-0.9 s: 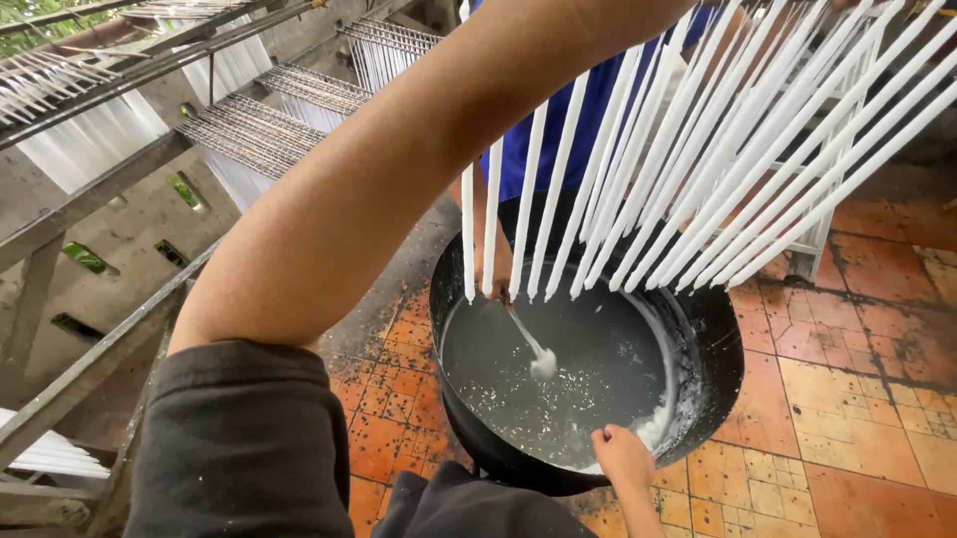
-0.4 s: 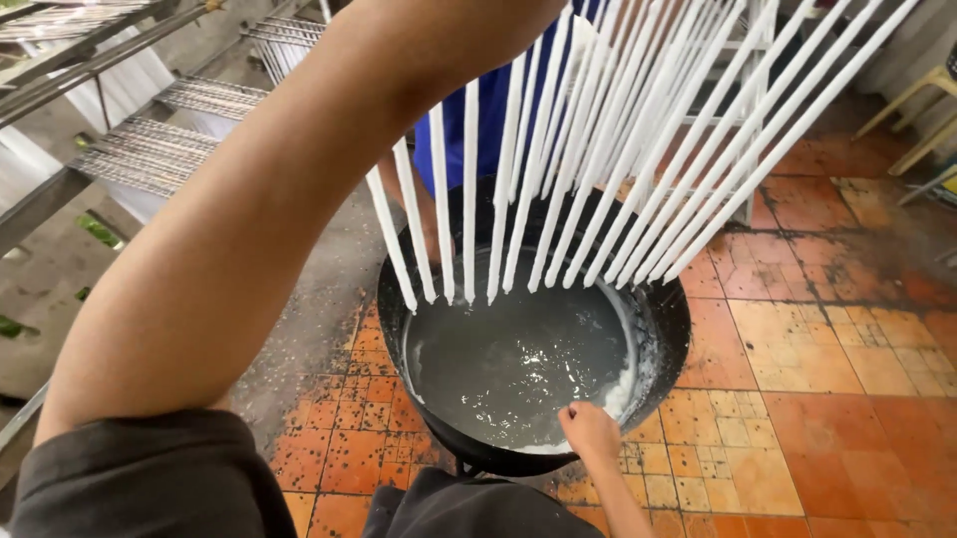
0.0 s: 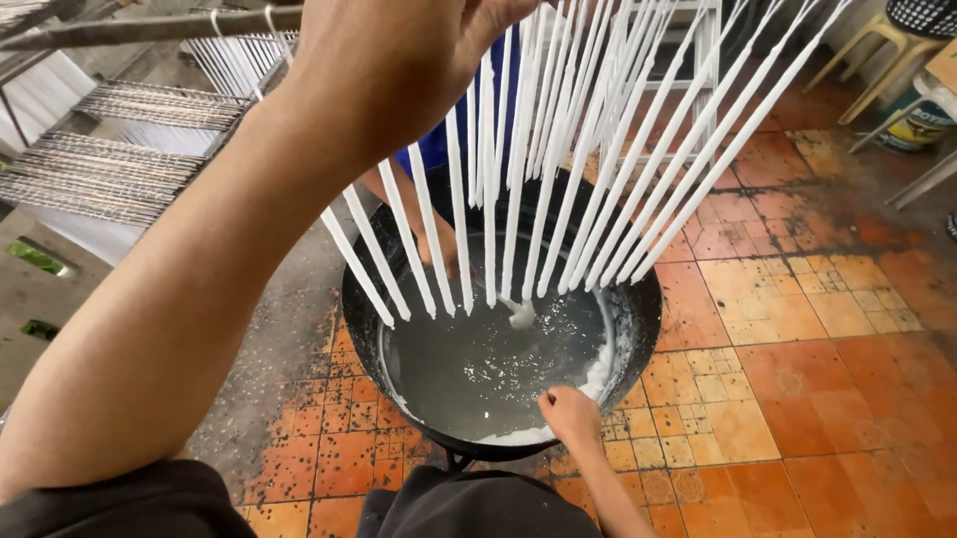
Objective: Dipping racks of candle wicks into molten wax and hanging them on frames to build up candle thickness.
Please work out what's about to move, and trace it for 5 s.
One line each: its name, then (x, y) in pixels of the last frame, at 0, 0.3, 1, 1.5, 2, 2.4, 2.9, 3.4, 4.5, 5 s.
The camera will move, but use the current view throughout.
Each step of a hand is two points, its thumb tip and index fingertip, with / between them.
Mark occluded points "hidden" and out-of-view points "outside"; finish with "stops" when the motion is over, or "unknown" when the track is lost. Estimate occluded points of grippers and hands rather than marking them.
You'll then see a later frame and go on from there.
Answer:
wooden rod with hanging white candles: hidden (510, 164) (494, 263) (486, 267) (482, 278) (484, 257) (499, 250) (488, 233) outside outside

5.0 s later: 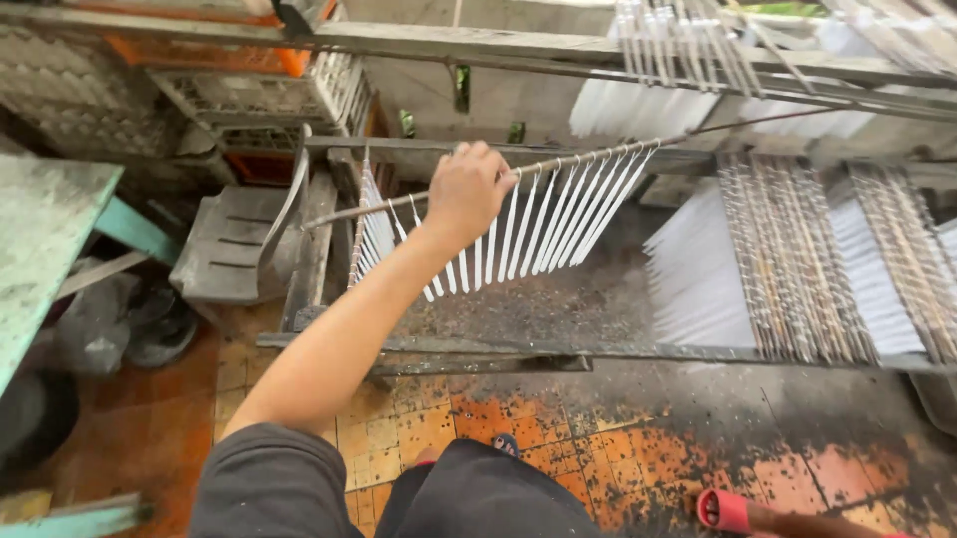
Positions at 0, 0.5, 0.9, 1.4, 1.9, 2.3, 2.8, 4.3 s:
wooden rod with hanging white candles: (508, 217) (464, 231) (428, 235) (392, 235) (382, 236) (380, 225) (379, 231) (520, 175)
left hand: (516, 181)/(502, 177) (463, 228)/(452, 231) (422, 241)/(419, 244) (389, 242)/(392, 241) (380, 237)/(381, 233) (379, 238)/(365, 227) (381, 238)/(369, 233) (768, 258)/(750, 261)

